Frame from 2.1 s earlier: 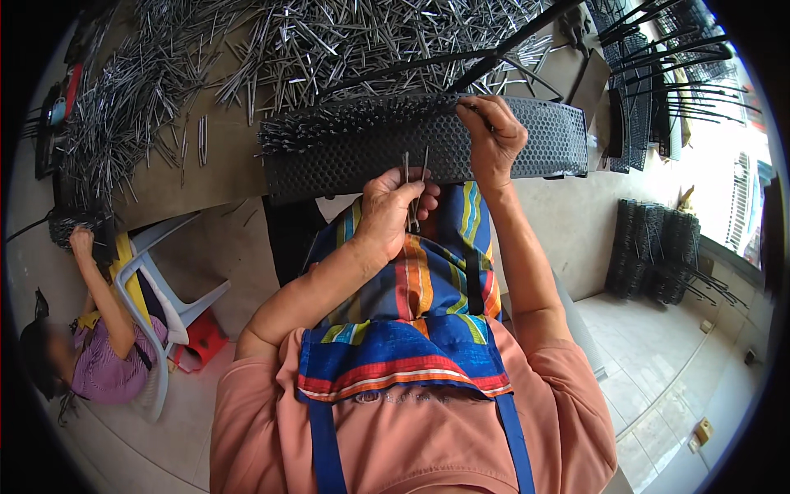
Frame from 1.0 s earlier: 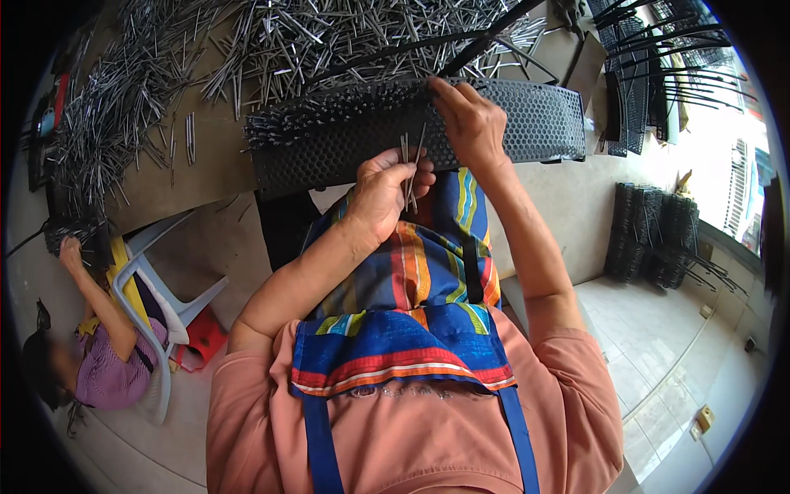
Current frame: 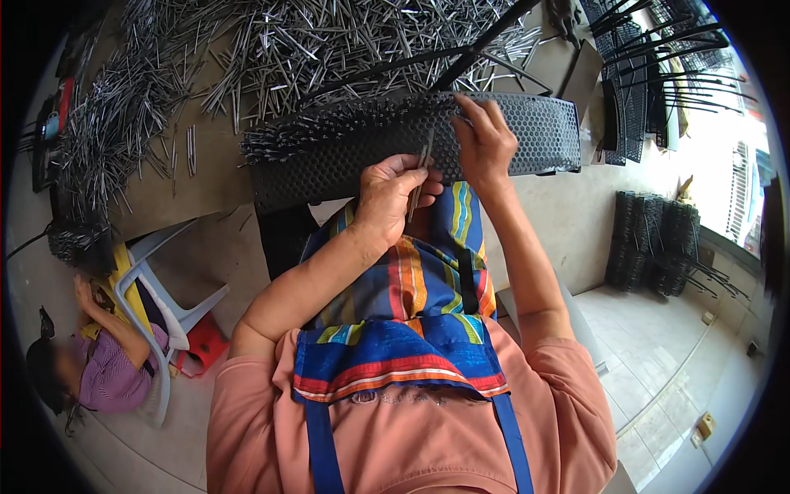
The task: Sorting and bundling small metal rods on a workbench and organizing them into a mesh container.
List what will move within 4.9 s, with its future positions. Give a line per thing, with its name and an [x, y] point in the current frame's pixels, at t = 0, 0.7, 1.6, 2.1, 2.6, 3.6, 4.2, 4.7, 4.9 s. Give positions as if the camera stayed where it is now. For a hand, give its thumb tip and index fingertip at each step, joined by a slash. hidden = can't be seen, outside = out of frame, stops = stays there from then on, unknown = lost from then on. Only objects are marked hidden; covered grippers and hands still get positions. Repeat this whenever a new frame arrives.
left hand: [425, 169]/[430, 165] [416, 165]/[423, 161] [417, 167]/[423, 160] outside [297, 3]/outside [287, 19]/[316, 3] [276, 1]/outside outside outside
right hand: [454, 117]/[454, 106] [489, 99]/[494, 99] [469, 107]/[471, 99] [475, 108]/[476, 84] [474, 120]/[486, 92] [471, 122]/[476, 101] [359, 87]/[359, 54] outside outside

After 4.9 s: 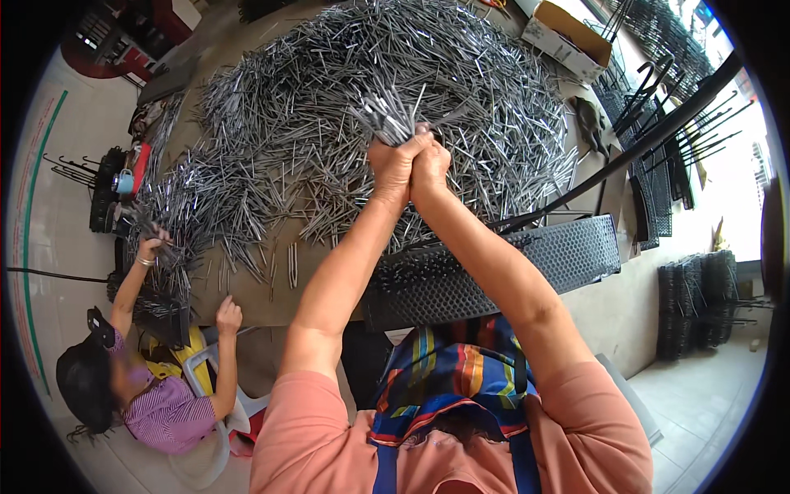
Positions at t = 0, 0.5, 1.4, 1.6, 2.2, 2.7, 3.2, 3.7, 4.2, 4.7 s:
thick bundle of thin metal rods: [394, 126] [391, 157] [321, 222] [335, 236] [440, 376] [434, 360] [414, 347] [417, 359] [416, 343] [408, 343]
left hand: [426, 134]/[417, 124] [404, 176]/[409, 158] [332, 223]/[329, 216] [352, 237]/[353, 222] [448, 390]/[465, 361] [450, 366]/[450, 343] [432, 349]/[427, 338] [434, 371]/[434, 359] [439, 354]/[434, 337] [430, 347]/[427, 334]
right hand: [422, 129]/[408, 138] [401, 183]/[387, 135] [397, 247]/[391, 231] [411, 238]/[409, 219] [445, 331]/[418, 333] [452, 348]/[450, 346] [458, 333]/[459, 330] [434, 273]/[432, 271] [429, 315]/[429, 304] [443, 314]/[443, 312]

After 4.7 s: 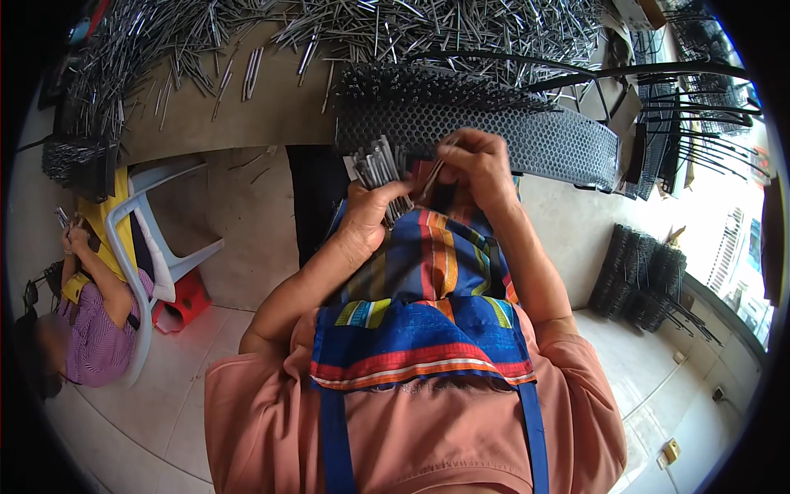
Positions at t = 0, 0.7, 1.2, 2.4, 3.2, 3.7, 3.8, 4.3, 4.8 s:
thick bundle of thin metal rods: [384, 178] [397, 169] [398, 168] [398, 171] [392, 170] [400, 169] [398, 168] [392, 170] [393, 164]
left hand: [412, 188]/[410, 172] [419, 178]/[419, 171] [417, 176]/[420, 169] [420, 178]/[420, 169] [414, 177]/[414, 172] [422, 177]/[423, 174] [420, 176]/[421, 173] [413, 173]/[416, 171] [414, 167]/[418, 164]
right hand: [442, 149]/[441, 147] [453, 105]/[454, 99] [442, 102]/[444, 93] [444, 99]/[443, 84] [482, 107]/[483, 104] [463, 108]/[464, 101] [460, 106]/[461, 99] [459, 103]/[460, 95] [457, 114]/[462, 87]

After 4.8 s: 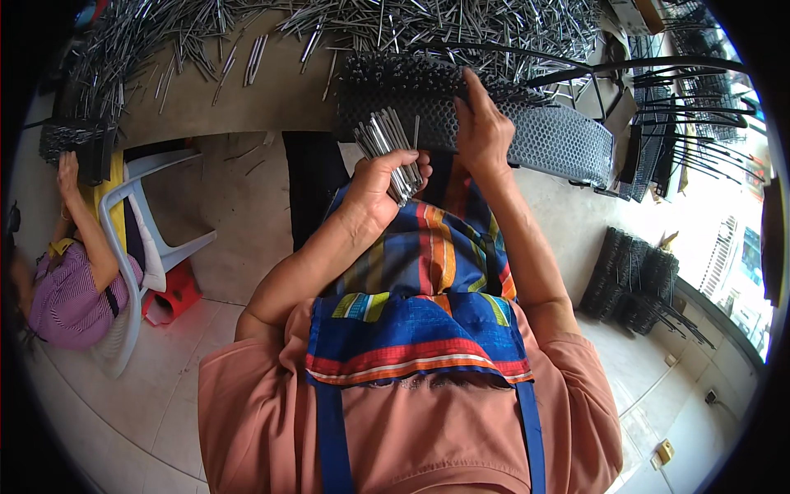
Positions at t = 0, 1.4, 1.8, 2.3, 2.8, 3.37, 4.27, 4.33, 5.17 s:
thick bundle of thin metal rods: [391, 152] [378, 157] [360, 166] [355, 161] [351, 161] [347, 160] [353, 159] [360, 161] [354, 162]
left hand: [412, 155]/[416, 152] [404, 162]/[405, 154] [381, 176]/[379, 171] [376, 175]/[373, 163] [373, 174]/[369, 151] [374, 166]/[371, 157] [377, 170]/[376, 153] [383, 172]/[381, 152] [378, 168]/[376, 157]
right hand: [455, 105]/[461, 78] [422, 123]/[424, 116] [380, 73]/[379, 70] [357, 79]/[355, 72] [354, 93]/[356, 83] [387, 71]/[388, 67] [373, 116]/[379, 114] [373, 128]/[378, 128] [388, 90]/[387, 81]

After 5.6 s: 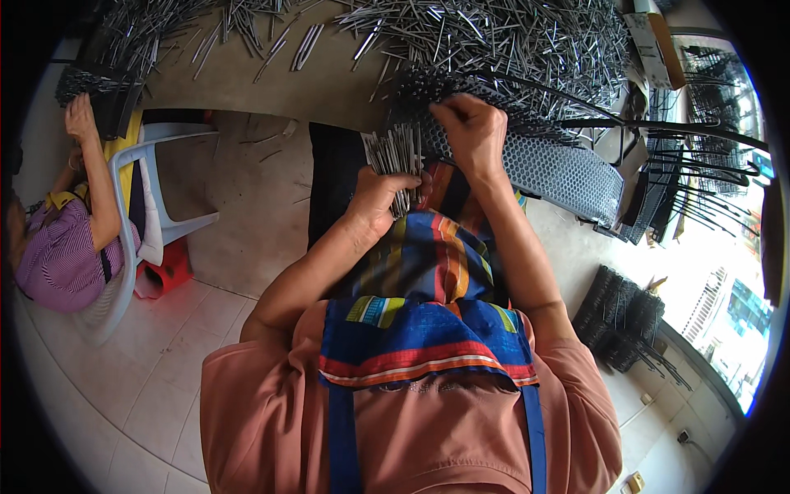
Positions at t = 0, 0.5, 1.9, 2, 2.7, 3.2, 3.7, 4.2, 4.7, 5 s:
thick bundle of thin metal rods: [396, 164] [412, 173] [410, 168] [410, 168] [419, 171] stops
left hand: [417, 183]/[420, 167] [434, 191]/[436, 174] [429, 183]/[433, 176] [430, 183]/[433, 176] [437, 185]/[444, 172] stops
right hand: [441, 109]/[445, 104] [436, 155]/[435, 157] [465, 105]/[471, 101] [464, 105]/[471, 101] [440, 148]/[443, 152] [486, 111]/[491, 108] [475, 109]/[479, 105] [468, 116]/[474, 109] [463, 117]/[466, 108] [474, 115]/[476, 109]

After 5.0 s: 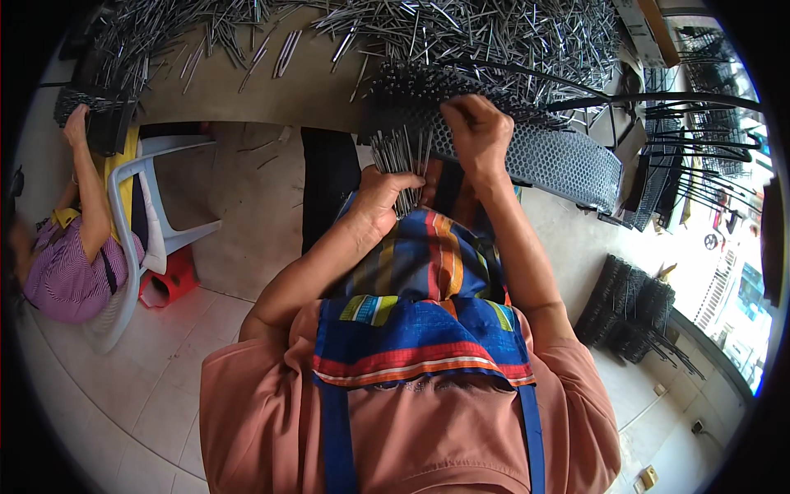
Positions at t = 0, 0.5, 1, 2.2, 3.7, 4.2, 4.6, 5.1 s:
thick bundle of thin metal rods: [402, 167] [402, 168] [406, 159] [417, 176] [430, 172] [435, 176] stops
left hand: [421, 182]/[426, 168] [426, 180]/[426, 166] [429, 159]/[430, 156] [434, 190]/[436, 179] [452, 184]/[454, 174] [455, 183]/[457, 173] stops
right hand: [451, 104]/[453, 99] [485, 111]/[488, 107] [460, 108]/[464, 102] [471, 114]/[477, 104] [474, 134]/[481, 133] [516, 113]/[519, 112] [500, 113]/[504, 110] [495, 114]/[500, 108]

